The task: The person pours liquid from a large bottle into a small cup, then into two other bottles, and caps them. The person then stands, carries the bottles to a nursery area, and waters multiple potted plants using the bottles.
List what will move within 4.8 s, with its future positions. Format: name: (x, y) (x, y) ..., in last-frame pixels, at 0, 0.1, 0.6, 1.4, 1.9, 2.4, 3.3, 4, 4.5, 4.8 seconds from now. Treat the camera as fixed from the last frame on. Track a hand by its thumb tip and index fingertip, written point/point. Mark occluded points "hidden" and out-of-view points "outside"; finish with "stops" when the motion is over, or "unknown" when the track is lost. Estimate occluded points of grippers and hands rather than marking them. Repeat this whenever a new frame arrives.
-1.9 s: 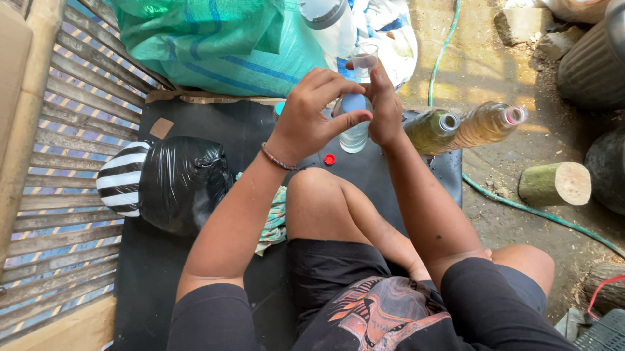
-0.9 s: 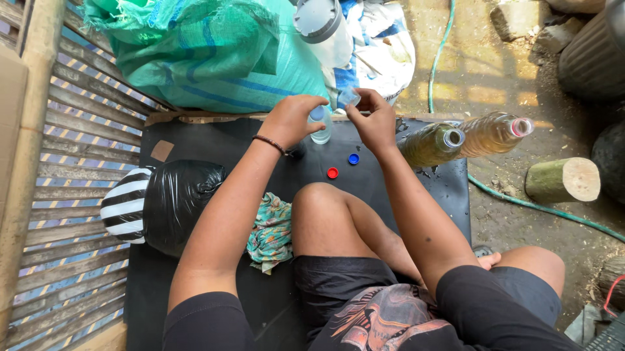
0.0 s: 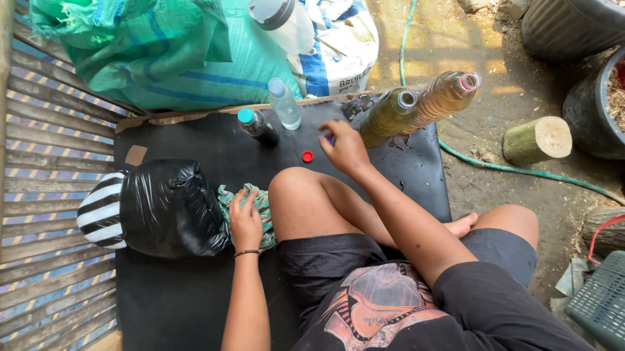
blue bottle cap: (329, 140) (329, 140) (349, 172) (479, 77) stops
red bottle cap: (307, 156) (307, 156) (307, 156) (307, 156) (307, 156) (307, 156) (307, 156) (355, 131) (421, 98) (416, 97)
green patterned cloth: (246, 213) (242, 210) (249, 221) (317, 196) (389, 189) (417, 179) (410, 177) stops
left hand: (254, 203)/(256, 188) (266, 213)/(263, 197) (265, 214)/(258, 208) (309, 191)/(307, 177) (414, 201)/(422, 177) (445, 197)/(464, 181) (386, 176)/(380, 164) (330, 144)/(320, 135) (422, 109)/(430, 84) (415, 108)/(420, 87)
right hand: (319, 138)/(318, 125) (327, 152)/(323, 133) (343, 177)/(351, 168) (475, 86)/(485, 68) (478, 96)/(515, 49) (538, 189)/(558, 172) (489, 216)/(499, 200) (431, 199)/(440, 177) (447, 201)/(458, 186) (460, 195)/(474, 178)

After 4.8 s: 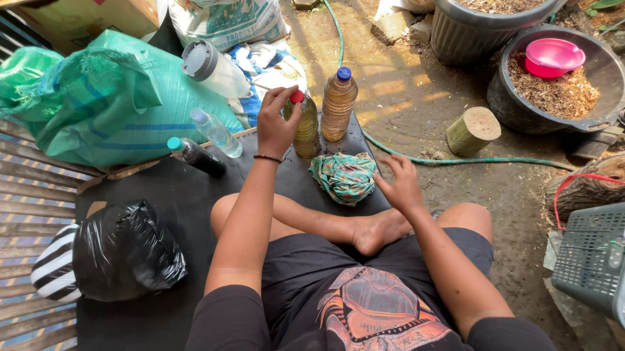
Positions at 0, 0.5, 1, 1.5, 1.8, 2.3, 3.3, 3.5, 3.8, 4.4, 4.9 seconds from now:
large bottle of amber liquid: (338, 106) (338, 106) (338, 106) (338, 106) (338, 106) (333, 101) (332, 98) (333, 95) stops
left hand: (298, 105)/(295, 87) (306, 111)/(284, 84) (317, 115)/(295, 88) (316, 115)/(291, 94) (319, 114)/(289, 87) (319, 125)/(285, 95) (320, 123)/(284, 97) (321, 122)/(284, 95) (321, 121)/(286, 95) (323, 122)/(286, 95) (324, 125)/(285, 101)
right hand: (375, 176)/(381, 158) (295, 106)/(283, 93) (296, 105)/(308, 91) (284, 97)/(305, 100) (283, 90)/(303, 94) (339, 78)/(337, 62) (342, 76)/(342, 66) (344, 77)/(346, 62) (334, 74)/(346, 64) (340, 72)/(339, 68) (335, 79)/(341, 69)

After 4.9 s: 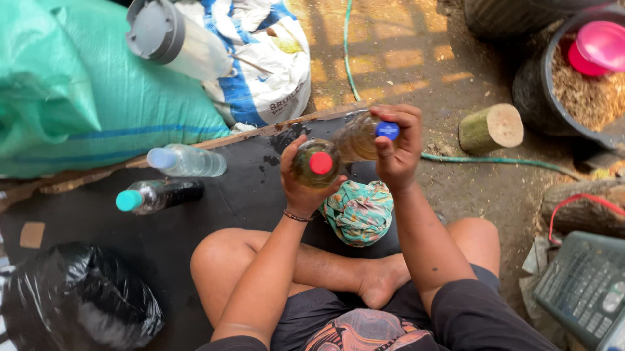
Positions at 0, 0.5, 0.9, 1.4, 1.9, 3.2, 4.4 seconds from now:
blue bottle cap: (387, 131) (407, 74) (592, 233) outside (555, 341) outside outside
red bottle cap: (320, 163) (282, 121) (366, 143) (540, 188) outside (601, 166) (451, 150)
large bottle of dark olive liquid: (316, 165) (297, 147) (322, 179) (497, 221) outside (563, 177) (514, 222)
large bottle of amber liquid: (363, 137) (373, 121) (510, 197) outside outside outside outside
left hand: (345, 179)/(294, 147) (323, 157)/(274, 134) (288, 157)/(316, 151) (478, 189)/(508, 191) outside (573, 196)/(556, 155) (538, 212)/(480, 204)
right hand: (378, 141)/(385, 116) (362, 131)/(389, 100) (582, 199)/(530, 166) outside outside outside outside

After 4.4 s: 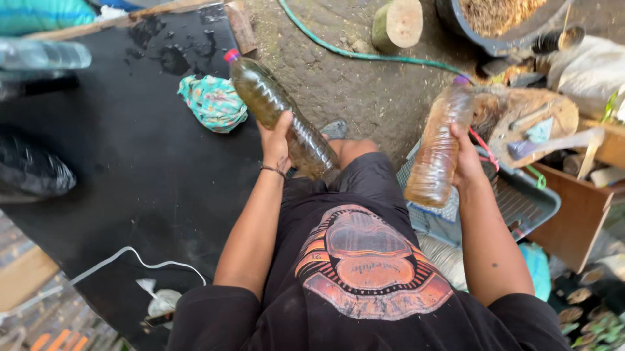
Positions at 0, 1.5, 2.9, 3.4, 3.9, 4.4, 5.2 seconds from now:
blue bottle cap: (461, 81) (532, 40) outside outside outside outside outside
red bottle cap: (231, 57) (160, 150) outside outside hidden hidden outside
large bottle of dark olive liquid: (283, 119) (259, 189) outside outside outside outside outside
large bottle of amber liquid: (440, 146) (434, 139) outside outside outside outside outside
left hand: (284, 113)/(274, 103) (270, 197)/(267, 162) outside outside outside outside unknown
right hand: (455, 130)/(443, 124) (473, 135)/(431, 106) outside outside outside outside outside

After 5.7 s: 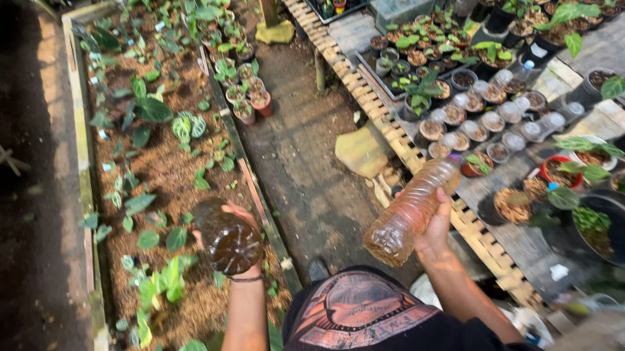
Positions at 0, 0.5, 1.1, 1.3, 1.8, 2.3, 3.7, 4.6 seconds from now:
blue bottle cap: (456, 157) (437, 41) outside outside outside outside hidden hidden
red bottle cap: (254, 231) (203, 131) (222, 23) outside outside outside (366, 17) (364, 11)
large bottle of dark olive liquid: (227, 237) (236, 146) (250, 46) (238, 17) outside outside (345, 26) (343, 22)
large bottle of amber liquid: (412, 211) (469, 66) outside outside outside outside (351, 34) (355, 34)
left hand: (194, 236)/(221, 210) (260, 152)/(241, 140) (267, 43)/(249, 36) (244, 8)/(246, 14) outside outside (350, 24)/(347, 21) (331, 22)/(336, 20)
right hand: (443, 188)/(412, 185) (491, 93)/(522, 66) outside outside outside outside (351, 29)/(363, 42) (342, 43)/(342, 51)

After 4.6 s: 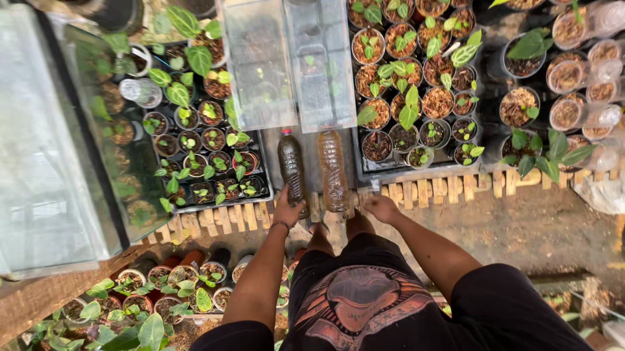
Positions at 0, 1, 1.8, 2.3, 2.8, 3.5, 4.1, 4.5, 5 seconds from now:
small pot of dark bark mix: (377, 146) (377, 152) (396, 156) (361, 76) outside stops
small pot with one dark green leaf: (374, 114) (374, 114) (374, 114) (374, 114) (374, 114) (374, 114) (378, 138) (394, 152) (387, 81)
left hand: (304, 202)/(286, 183) (290, 241)/(282, 232) (288, 246)/(281, 238) (286, 265)/(277, 261) (292, 285)/(285, 284) (291, 268)/(282, 261) (295, 277)/(288, 271) (292, 264)/(287, 257) (295, 267)/(290, 261)
right hand: (359, 205)/(364, 205) (384, 156)/(387, 161) (407, 162)/(404, 167) (379, 85)/(373, 94) (313, 6)/(311, 18) (372, 125)/(366, 133) (384, 144)/(379, 152) (401, 161)/(396, 165) (397, 96)/(389, 106)

